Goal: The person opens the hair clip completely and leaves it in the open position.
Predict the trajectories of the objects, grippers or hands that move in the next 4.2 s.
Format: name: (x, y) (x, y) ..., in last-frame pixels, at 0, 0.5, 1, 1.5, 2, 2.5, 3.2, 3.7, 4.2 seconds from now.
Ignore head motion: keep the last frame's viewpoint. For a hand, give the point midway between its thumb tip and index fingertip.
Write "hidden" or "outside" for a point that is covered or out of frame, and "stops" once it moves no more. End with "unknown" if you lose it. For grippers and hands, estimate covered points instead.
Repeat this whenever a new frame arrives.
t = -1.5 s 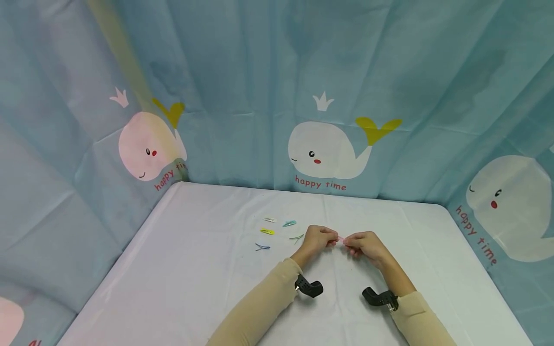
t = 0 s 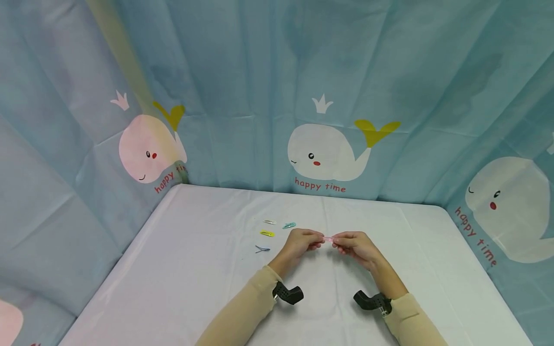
pink hair clip: (328, 238) (322, 240) (317, 239) (313, 240) stops
left hand: (319, 238) (313, 240) (307, 239) (304, 239) (302, 238) stops
right hand: (327, 242) (321, 242) (315, 241) (312, 240) stops

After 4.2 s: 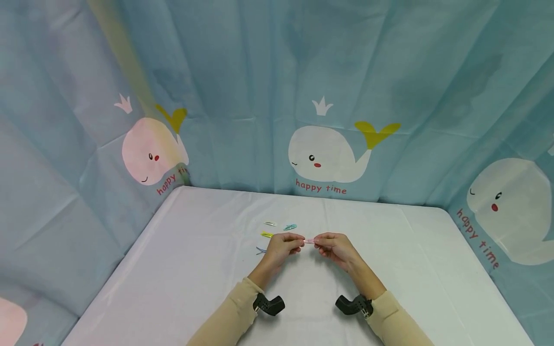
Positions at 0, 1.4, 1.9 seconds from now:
pink hair clip: (310, 241) (303, 248) (302, 250)
left hand: (299, 242) (292, 252) (291, 255)

